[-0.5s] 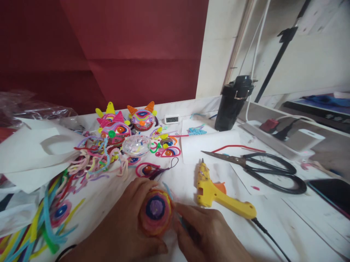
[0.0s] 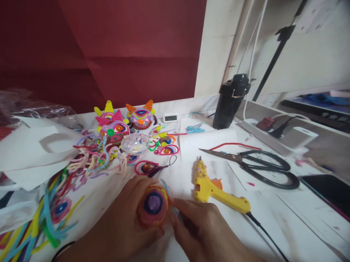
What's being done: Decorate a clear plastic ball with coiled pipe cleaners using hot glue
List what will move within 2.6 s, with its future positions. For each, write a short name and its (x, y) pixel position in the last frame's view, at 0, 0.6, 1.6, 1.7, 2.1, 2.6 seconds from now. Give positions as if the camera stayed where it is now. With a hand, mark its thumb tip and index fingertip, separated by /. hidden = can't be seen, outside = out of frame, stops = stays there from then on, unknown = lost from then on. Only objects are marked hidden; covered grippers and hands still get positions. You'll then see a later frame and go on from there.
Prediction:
clear plastic ball with colorful coils: (154, 206) (153, 205) (151, 216) (150, 216) (148, 217) (153, 215)
light blue pipe cleaner: (176, 212) (160, 240) outside outside outside outside
yellow hot glue gun: (214, 191) (214, 191) (214, 191) (214, 191) (204, 184) (210, 171)
right hand: (172, 220)/(165, 228) (167, 236)/(161, 223) (190, 210)/(177, 202) (201, 196)/(190, 191) (220, 196)/(211, 187) (216, 180)/(205, 172)

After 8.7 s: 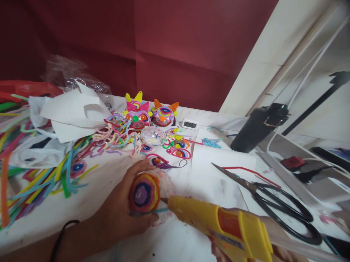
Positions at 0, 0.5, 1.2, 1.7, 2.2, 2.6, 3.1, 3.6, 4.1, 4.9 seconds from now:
clear plastic ball with colorful coils: (151, 195) (151, 195) (151, 195) (148, 191) (151, 198) (150, 200) (147, 209) (149, 208) (148, 214) (141, 208)
light blue pipe cleaner: (141, 214) (141, 213) (148, 210) (115, 261) outside (131, 245) outside outside outside outside
yellow hot glue gun: hidden hidden (219, 189) (209, 211) stops
left hand: (156, 216)/(147, 164) (155, 214)/(147, 165) (155, 214)/(147, 167) (151, 207)/(141, 163) (153, 209)/(151, 168) (149, 203)/(158, 181) (154, 214)/(157, 176) (154, 217)/(157, 177) (147, 208)/(154, 181) (140, 195)/(141, 175)

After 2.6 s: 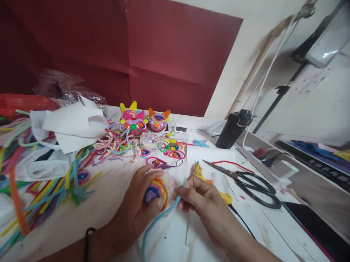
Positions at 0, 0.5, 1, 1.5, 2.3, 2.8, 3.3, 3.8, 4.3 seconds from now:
clear plastic ball with colorful coils: (159, 192) (158, 199) (159, 199) (160, 202) (153, 200) (152, 197) stops
light blue pipe cleaner: (152, 224) (204, 232) (207, 238) (199, 257) outside (176, 238) (169, 235) (167, 234) (168, 232)
left hand: (159, 196)/(164, 176) (163, 203)/(162, 172) (163, 207)/(163, 173) (158, 198)/(161, 176) (151, 189)/(149, 173) (151, 187)/(147, 173) (149, 184)/(147, 171) (149, 187)/(150, 173) (152, 188)/(151, 173)
right hand: (177, 189)/(186, 196) (182, 199)/(187, 202) (181, 200)/(183, 208) (179, 209)/(179, 220) (168, 207)/(162, 219) (160, 197)/(169, 204) (152, 203)/(170, 177) (158, 204)/(163, 176) (161, 201)/(164, 173)

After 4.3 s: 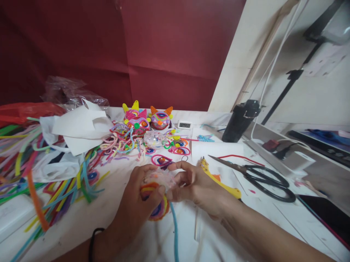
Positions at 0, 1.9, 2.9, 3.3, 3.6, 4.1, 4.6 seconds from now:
light blue pipe cleaner: (176, 227) (201, 228) (195, 224) (195, 222) (194, 222) (194, 220) (192, 219)
left hand: (158, 185)/(156, 170) (161, 177)/(152, 173) (160, 179)/(164, 164) (160, 180)/(161, 170) (160, 180)/(160, 171) (159, 178)/(160, 176) (154, 177)/(160, 173)
right hand: (168, 197)/(169, 170) (165, 193)/(168, 163) (160, 192)/(163, 164) (164, 196)/(167, 165) (163, 196)/(168, 166) (164, 197)/(169, 167) (164, 194)/(168, 167)

